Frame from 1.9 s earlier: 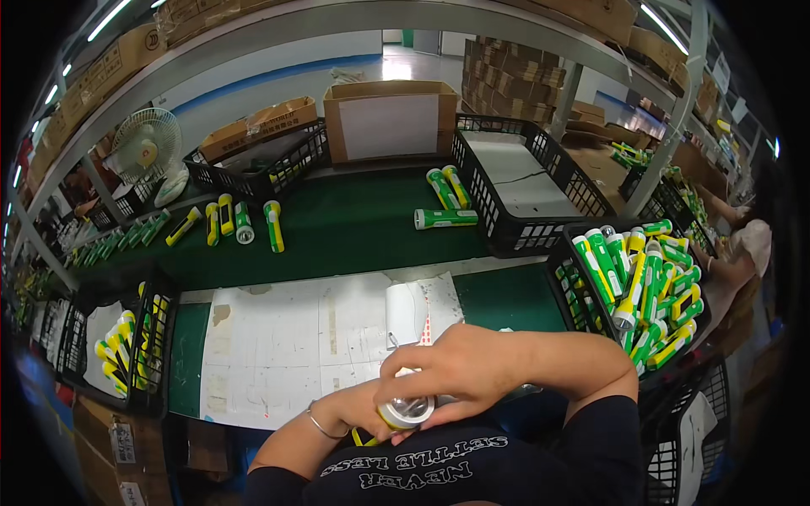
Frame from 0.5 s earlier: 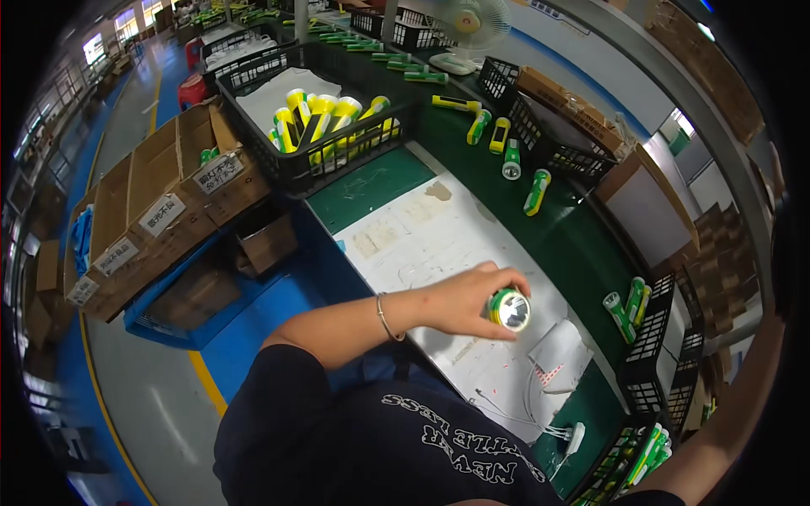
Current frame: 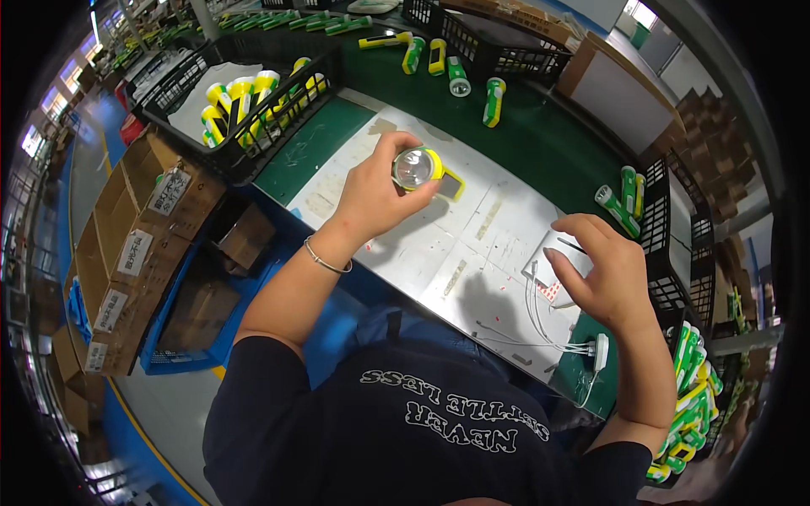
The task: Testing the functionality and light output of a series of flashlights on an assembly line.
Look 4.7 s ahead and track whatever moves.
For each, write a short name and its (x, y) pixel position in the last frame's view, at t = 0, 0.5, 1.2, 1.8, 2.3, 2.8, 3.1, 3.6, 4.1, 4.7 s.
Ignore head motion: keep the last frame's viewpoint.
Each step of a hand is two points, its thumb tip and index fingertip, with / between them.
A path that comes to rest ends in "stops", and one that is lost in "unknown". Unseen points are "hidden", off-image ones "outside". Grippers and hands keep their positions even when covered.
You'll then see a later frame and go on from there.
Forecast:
green and yellow flashlight: (428, 172) (383, 141) (147, 88) (150, 92) (150, 99) hidden hidden hidden hidden hidden
left hand: (432, 184)/(415, 141) (318, 155)/(339, 152) (129, 96)/(137, 97) (144, 87)/(142, 96) (167, 91)/(159, 92) (359, 123)/(375, 118) (336, 263)/(325, 257) (342, 270)/(322, 254) (368, 269)/(336, 245) (374, 252)/(339, 245)
right hand: (554, 256)/(563, 234) (526, 267)/(527, 249) (362, 206)/(383, 205) (359, 217)/(385, 220) (347, 205)/(372, 209) (417, 281)/(421, 301) (427, 440)/(432, 444) (372, 419)/(370, 419) (445, 430)/(444, 428) (508, 401)/(505, 394)

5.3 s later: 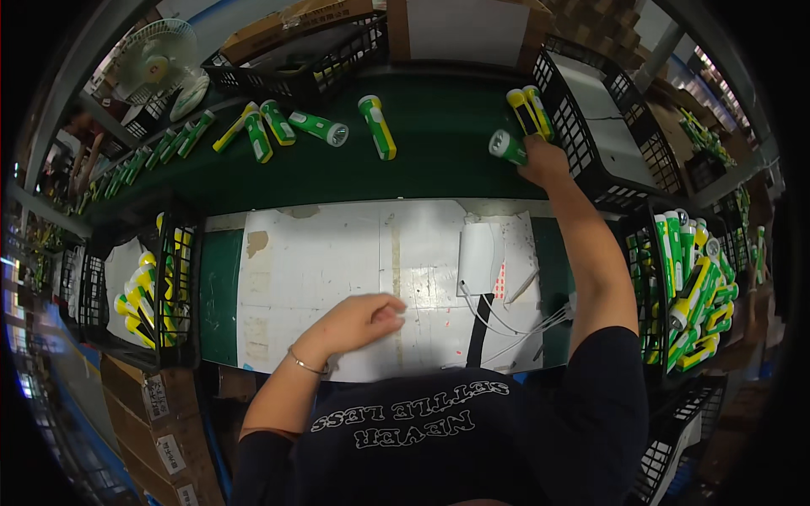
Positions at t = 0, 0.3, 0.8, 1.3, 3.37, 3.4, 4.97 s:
green and yellow flashlight: (516, 151) (457, 272) (421, 303) (427, 294) (415, 292) (416, 292) (351, 281)
white charging cable: (496, 326) (496, 326) (496, 326) (485, 313) (487, 292) (488, 292) (508, 282)
left hand: (399, 324)/(399, 310) (456, 248)/(470, 239) (418, 271)/(440, 277) (427, 260)/(445, 271) (422, 319)/(411, 282) (423, 316)/(410, 279) (346, 282)/(358, 264)
right hand: (525, 166)/(528, 148) (461, 260)/(480, 261) (482, 411)/(501, 416) (480, 342)/(481, 340) (463, 291)/(472, 283) (465, 289)/(470, 285) (489, 246)/(490, 247)

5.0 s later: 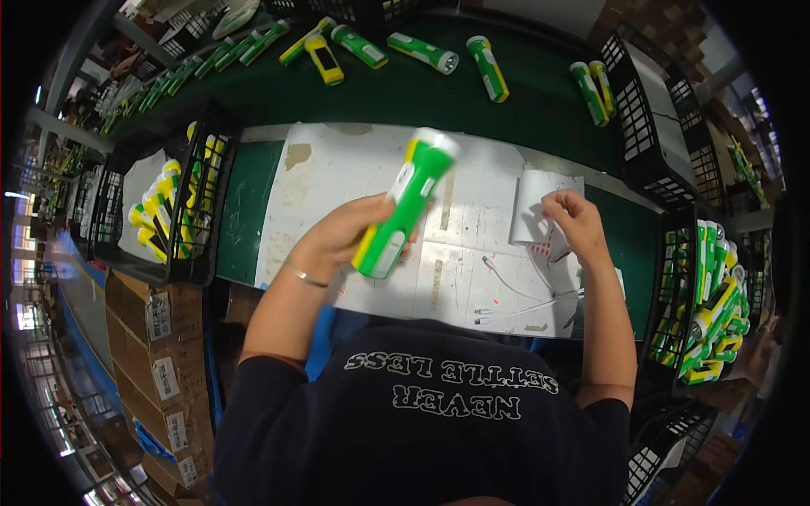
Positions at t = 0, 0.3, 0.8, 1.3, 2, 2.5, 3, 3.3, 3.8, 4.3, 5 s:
green and yellow flashlight: (404, 205) (182, 156) (168, 187) hidden hidden hidden hidden hidden hidden hidden hidden
green and yellow flashlight: (487, 68) (487, 68) (505, 82) (525, 138) (493, 229) (492, 231) (478, 227) (474, 235) (511, 253) (471, 232) (503, 240)
white charging cable: (552, 247) (541, 277) (541, 277) (541, 277) (541, 277) (524, 271) (510, 282) (515, 254) (513, 266) (512, 279) (536, 257)
left hand: (400, 204)/(412, 190) (195, 168)/(174, 157) (186, 185)/(160, 175) (191, 148)/(162, 131) (490, 184)/(508, 201) (497, 189)/(504, 204) (466, 172)/(487, 187) (479, 218)/(477, 200) (460, 262)/(479, 228) (443, 266)/(450, 226) (481, 276)/(482, 230)
right hand: (545, 204)/(544, 205) (529, 120)/(541, 117) (519, 100)/(522, 114) (557, 195)/(539, 200) (475, 297)/(479, 286) (509, 266)/(512, 265) (460, 310)/(488, 309) (491, 246)/(514, 259) (520, 271)/(525, 220) (494, 263)/(501, 229) (516, 253)/(513, 252)

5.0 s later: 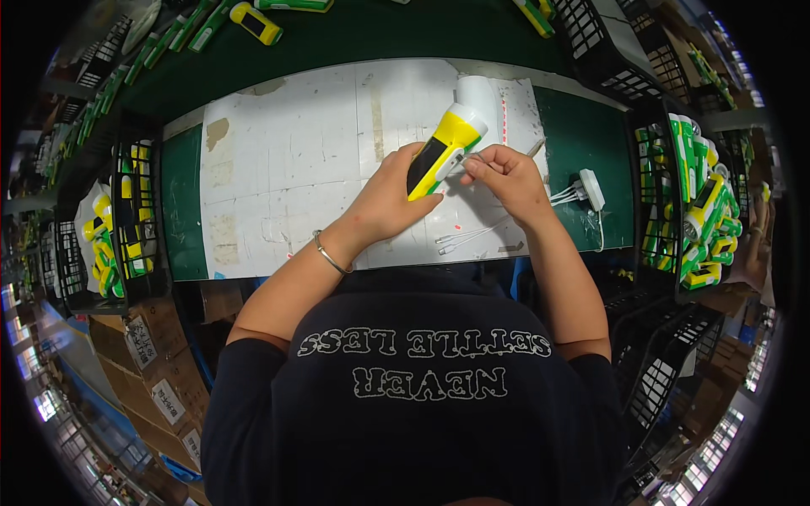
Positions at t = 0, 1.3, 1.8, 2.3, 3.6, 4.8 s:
green and yellow flashlight: (444, 152) (690, 255) hidden hidden hidden hidden
green and yellow flashlight: (533, 16) (533, 16) (533, 16) (535, 21) (448, 129) (468, 185)
white charging cable: (494, 168) (481, 208) (481, 208) (481, 208) (504, 165) (513, 210)
left hand: (434, 201)/(424, 150) (291, 306)/(297, 305) (324, 315)/(328, 315) (326, 309)/(329, 308) (448, 99)/(461, 114) (489, 123)/(487, 119)
right hand: (468, 167)/(464, 167) (704, 238)/(699, 259) (592, 41)/(605, 34) (535, 46)/(557, 47) (500, 156)/(498, 157) (440, 238)/(441, 251)

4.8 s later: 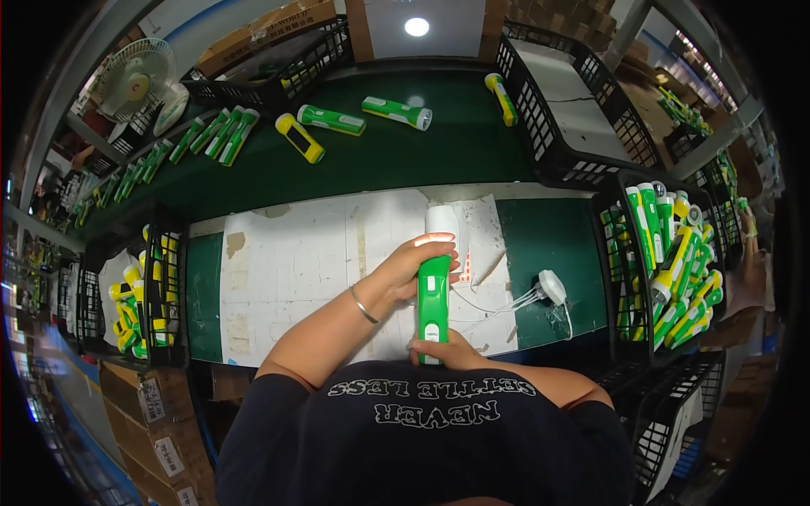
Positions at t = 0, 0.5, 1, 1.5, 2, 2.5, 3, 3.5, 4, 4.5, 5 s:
green and yellow flashlight: (434, 301) (431, 302) (427, 288) (424, 270) (409, 263) (408, 276) (418, 284) (406, 296) (390, 298) (411, 289) (418, 280)
white charging cable: (478, 316) (476, 321) (478, 323) (463, 282) (447, 311) (452, 280) (485, 284) (469, 289) (438, 307) (455, 279) (459, 279)
left hand: (448, 248)/(451, 241) (437, 244)/(448, 232) (425, 259)/(436, 262) (418, 239)/(435, 242) (380, 224)/(419, 234) (418, 258)/(418, 243) (385, 308)/(389, 277) (387, 327)/(388, 291) (394, 327)/(391, 290) (413, 317)/(405, 277) (412, 313)/(402, 270)
right hand: (410, 346)/(413, 356) (410, 346)/(412, 356) (426, 319)/(413, 330) (440, 299)/(446, 294) (424, 331)/(427, 310) (429, 290)/(456, 290) (456, 299)/(449, 251) (440, 311)/(429, 260) (415, 310)/(425, 292) (435, 287)/(435, 288) (435, 286)/(437, 288)

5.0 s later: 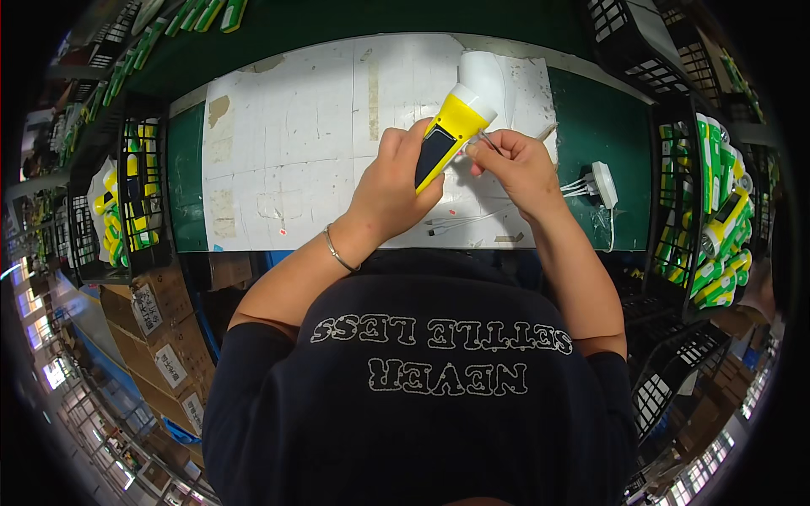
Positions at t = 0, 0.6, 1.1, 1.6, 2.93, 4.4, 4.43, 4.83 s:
green and yellow flashlight: (445, 139) (443, 128) (455, 139) (453, 140) (439, 181) (723, 178) (725, 181) (734, 245)
green and yellow flashlight: hidden hidden hidden hidden hidden outside outside (408, 11)
white charging cable: (496, 148) (526, 121) (530, 120) (527, 121) (525, 161) (586, 179) stops
left hand: (434, 182)/(426, 125) (430, 174)/(424, 109) (437, 191)/(436, 121) (437, 193)/(434, 124) (412, 141)/(488, 178) outside outside (364, 4)/(395, 17)
right hand: (468, 150)/(469, 154) (481, 118)/(489, 94) (495, 135)/(482, 94) (496, 135)/(485, 98) (507, 88)/(481, 125) (725, 228)/(732, 243) (729, 232)/(733, 245) (720, 257)/(718, 276)

